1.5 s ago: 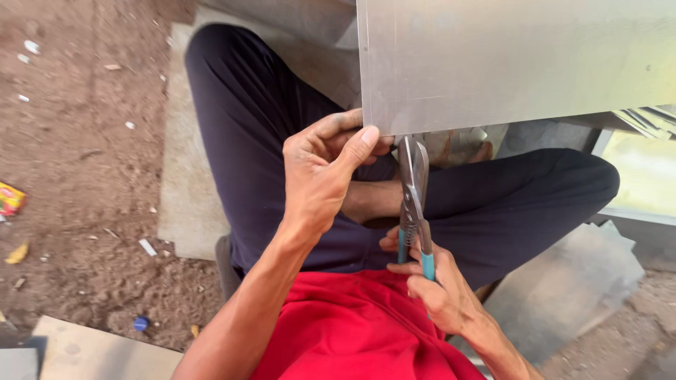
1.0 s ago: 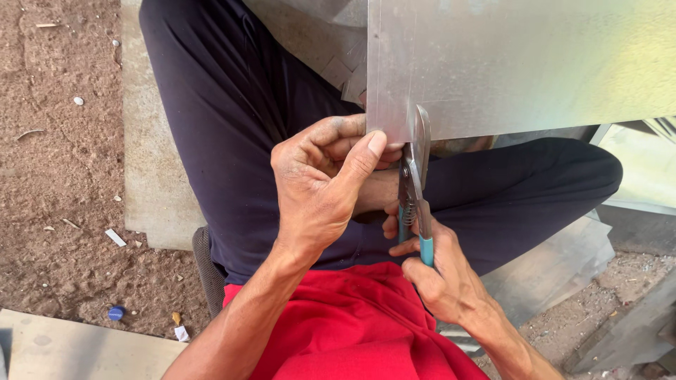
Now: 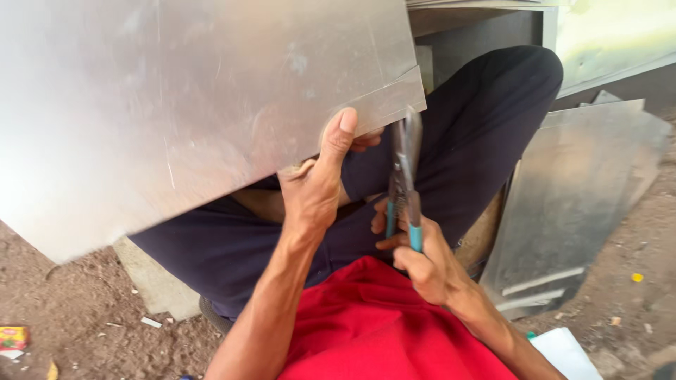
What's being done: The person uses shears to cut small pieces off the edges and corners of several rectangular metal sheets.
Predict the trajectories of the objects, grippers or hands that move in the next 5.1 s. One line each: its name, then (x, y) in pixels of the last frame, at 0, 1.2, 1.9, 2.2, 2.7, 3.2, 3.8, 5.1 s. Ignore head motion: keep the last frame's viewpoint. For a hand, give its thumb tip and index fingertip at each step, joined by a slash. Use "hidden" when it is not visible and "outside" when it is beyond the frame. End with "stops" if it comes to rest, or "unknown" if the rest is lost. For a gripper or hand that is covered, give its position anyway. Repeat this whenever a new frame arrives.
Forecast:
metal shears with teal handles: (404, 174) (400, 163) (309, 185) (309, 181) (317, 196) (391, 169) (399, 160) (284, 189)
rectangular metal sheet: (195, 95) (169, 115) (296, 74) (280, 76) (289, 87) (195, 93) (195, 86) (235, 71)
left hand: (342, 120)/(350, 113) (318, 142)/(294, 126) (228, 172)/(228, 157) (220, 173)/(220, 159) (174, 95)/(210, 147) (354, 120)/(361, 111) (351, 123)/(347, 113) (183, 176)/(189, 162)
right hand: (403, 253)/(379, 207) (418, 233)/(413, 227) (330, 268)/(309, 224) (330, 256)/(321, 231) (358, 261)/(344, 248) (378, 248)/(362, 202) (400, 226)/(399, 219) (311, 267)/(288, 226)

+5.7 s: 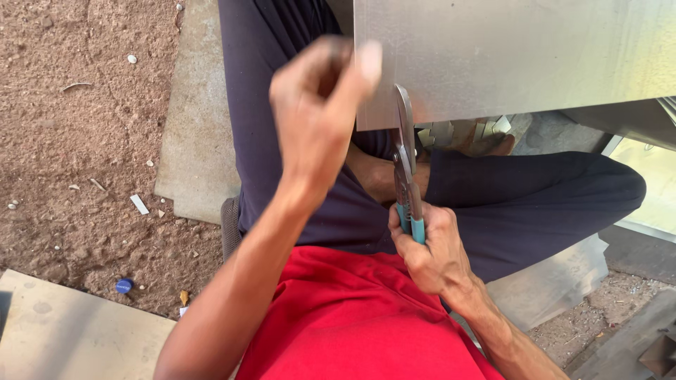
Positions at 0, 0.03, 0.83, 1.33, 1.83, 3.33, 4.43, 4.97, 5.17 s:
metal shears with teal handles: (407, 158) (406, 158) (476, 183) (467, 181) (461, 202) (436, 186) (478, 176) (474, 179) (491, 205)
rectangular metal sheet: (507, 55) (506, 56) (288, 23) (294, 25) (283, 6) (397, 24) (303, 0) outside outside
left hand: (371, 62)/(363, 90) (373, 41)/(360, 81) (494, 131)/(490, 122) (501, 134)/(490, 119) (292, 89)/(273, 59) (419, 54)/(395, 107) (504, 124)/(497, 116) (418, 74)/(408, 69) (474, 113)/(470, 86)
right hand: (401, 231)/(397, 231) (400, 232)/(397, 231) (449, 250)/(437, 204) (449, 237)/(442, 227) (441, 252)/(437, 251) (437, 254)/(417, 218) (455, 227)/(451, 217) (465, 245)/(454, 238) (468, 254)/(453, 243)

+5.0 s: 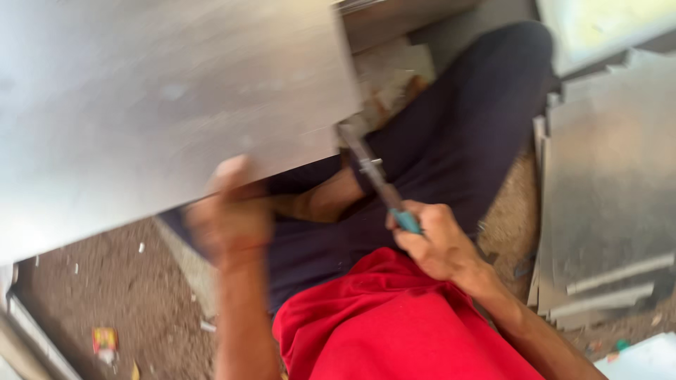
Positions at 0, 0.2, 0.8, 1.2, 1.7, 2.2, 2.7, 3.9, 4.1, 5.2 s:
metal shears with teal handles: (371, 171) (398, 183) (470, 233) (408, 184) (347, 194) (286, 197) (297, 188) (363, 152) (358, 153) (280, 188)
rectangular metal sheet: (164, 100) (209, 67) (581, 151) stops
rectangular metal sheet with a pale edge strip: hidden hidden outside outside (271, 42) (246, 83) (255, 85) (182, 149) (169, 150) (241, 84)
left hand: (232, 159)/(231, 156) (289, 149)/(270, 135) (543, 251)/(534, 218) (38, 33)/outside (196, 174)/(204, 163) (198, 198)/(203, 186) (183, 170)/(198, 188) (312, 130)/(313, 121) (284, 133)/(283, 124) (192, 193)/(197, 181)
right hand: (402, 233)/(397, 229) (403, 242)/(389, 239) (428, 264)/(429, 256) (404, 248)/(391, 241) (366, 249)/(363, 244) (316, 262)/(295, 234) (321, 244)/(323, 244) (374, 214)/(370, 213) (382, 205)/(381, 197) (311, 252)/(293, 218)

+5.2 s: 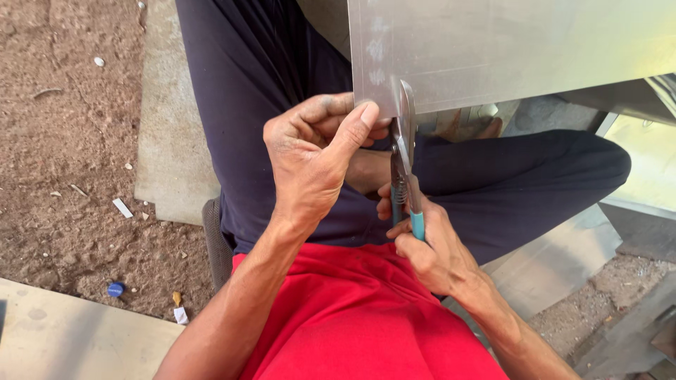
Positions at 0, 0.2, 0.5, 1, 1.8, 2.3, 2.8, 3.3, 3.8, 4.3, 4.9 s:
metal shears with teal handles: (404, 158) (404, 155) (406, 157) (481, 196) (487, 180) (482, 187) (422, 193) (385, 156) (392, 150) (428, 191) (463, 167)
rectangular metal sheet with a pale edge strip: (507, 47) (504, 51) (511, 59) (387, 10) (408, 43) (366, 28) (471, 54) (487, 54) (484, 57) (381, 33) (354, 32)
left hand: (368, 111)/(371, 101) (369, 108)/(372, 98) (374, 30)/(364, 73) (480, 106)/(477, 111) (520, 130)/(510, 119) (514, 157)/(501, 125) (284, 106)/(287, 96) (355, 108)/(353, 93) (355, 96)/(349, 91) (368, 73)/(378, 115) (474, 119)/(471, 108)
right hand: (403, 240)/(387, 193) (407, 231)/(393, 206) (407, 225)/(401, 221) (461, 263)/(448, 217) (465, 232)/(457, 224) (463, 242)/(456, 237) (419, 255)/(406, 246) (384, 240)/(365, 193) (389, 223)/(384, 223) (438, 257)/(409, 226) (444, 233)/(431, 199)

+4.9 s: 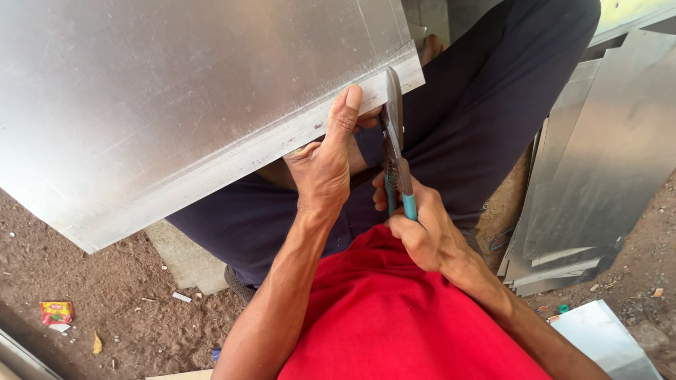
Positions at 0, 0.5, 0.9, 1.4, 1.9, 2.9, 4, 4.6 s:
metal shears with teal handles: (393, 142) (402, 146) (400, 167) (334, 185) (307, 168) (394, 163) (387, 162) (424, 233)
rectangular metal sheet with a pale edge strip: (195, 95) (164, 109) (152, 134) (121, 175) (104, 167) (177, 65) (91, 75) (512, 7)
left hand: (355, 102)/(354, 89) (351, 104)/(326, 90) (160, 177)/(166, 172) (213, 168)/(209, 145) (217, 170)/(219, 156) (343, 101)/(347, 96) (351, 104)/(317, 72) (403, 166)/(396, 151)
right hand: (398, 221)/(379, 188) (433, 197)/(426, 188) (416, 224)/(414, 225) (362, 265)/(335, 222) (338, 246)/(321, 213) (394, 240)/(373, 190) (397, 216)/(392, 215) (406, 256)/(400, 250)

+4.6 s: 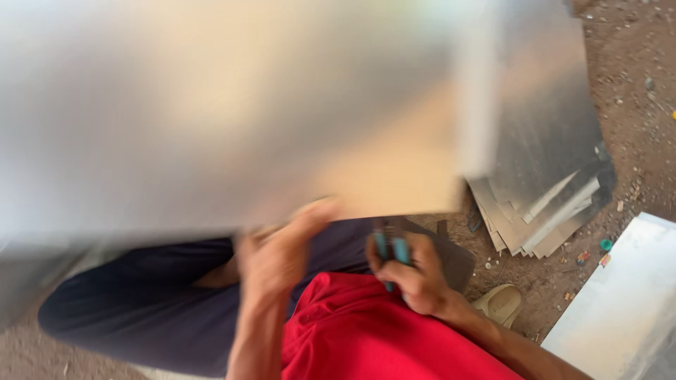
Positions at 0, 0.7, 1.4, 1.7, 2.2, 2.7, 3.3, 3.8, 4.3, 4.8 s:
metal shears with teal handles: (389, 241) (409, 186) (331, 229) (301, 237) (300, 245) (298, 255) (296, 262) (309, 208) (312, 163) (330, 171)
rectangular metal sheet with a pale edge strip: (243, 111) (535, 232) stops
dull rectangular metal sheet: hidden outside outside outside outside outside outside outside (44, 31) (137, 90)
left hand: (324, 207)/(315, 197) (219, 164)/(219, 157) (277, 201)/(329, 203) (277, 239)/(304, 186) (319, 235)/(328, 197) (279, 230)/(287, 211) (274, 234)/(295, 225) (83, 246)/(43, 243) unknown
right hand: (384, 270)/(378, 267) (413, 245)/(401, 238) (383, 267)/(400, 262) (375, 244)/(366, 239) (382, 245)/(394, 266) (376, 254)/(376, 257) (364, 268)/(369, 281) (365, 254)/(353, 253) (350, 228)/(343, 223) (367, 221)/(352, 224)

